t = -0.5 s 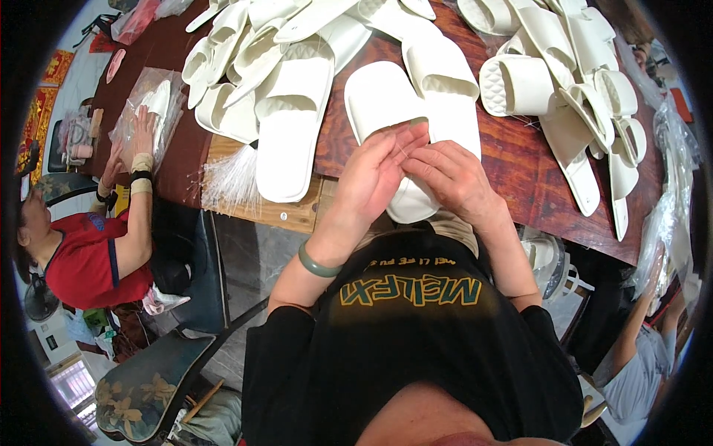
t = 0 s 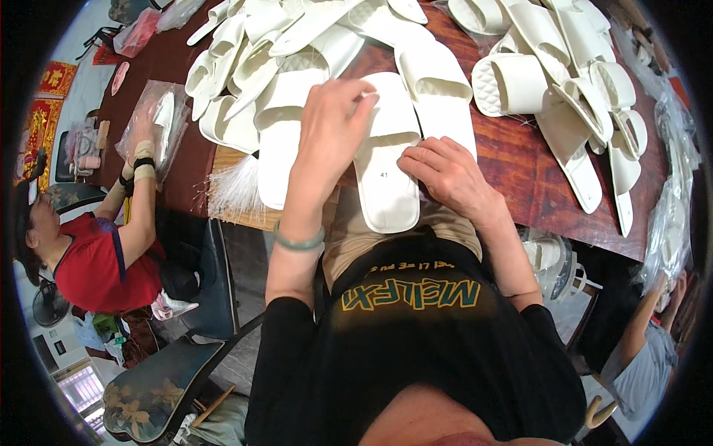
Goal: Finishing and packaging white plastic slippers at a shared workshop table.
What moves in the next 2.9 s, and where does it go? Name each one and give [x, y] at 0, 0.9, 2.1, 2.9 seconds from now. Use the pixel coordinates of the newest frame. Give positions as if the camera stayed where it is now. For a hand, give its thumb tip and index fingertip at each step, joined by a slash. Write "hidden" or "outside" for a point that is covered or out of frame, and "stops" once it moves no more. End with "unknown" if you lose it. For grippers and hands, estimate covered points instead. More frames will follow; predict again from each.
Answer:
white plastic slipper: [439, 98] [439, 98] [446, 102] [446, 111]
left hand: [373, 97]/[363, 88] [381, 39]/[385, 48] [422, 29]/[422, 31] [432, 51]/[435, 56]
right hand: [421, 175]/[409, 162] [459, 161]/[456, 148] [449, 153]/[459, 163] [445, 101]/[454, 105]

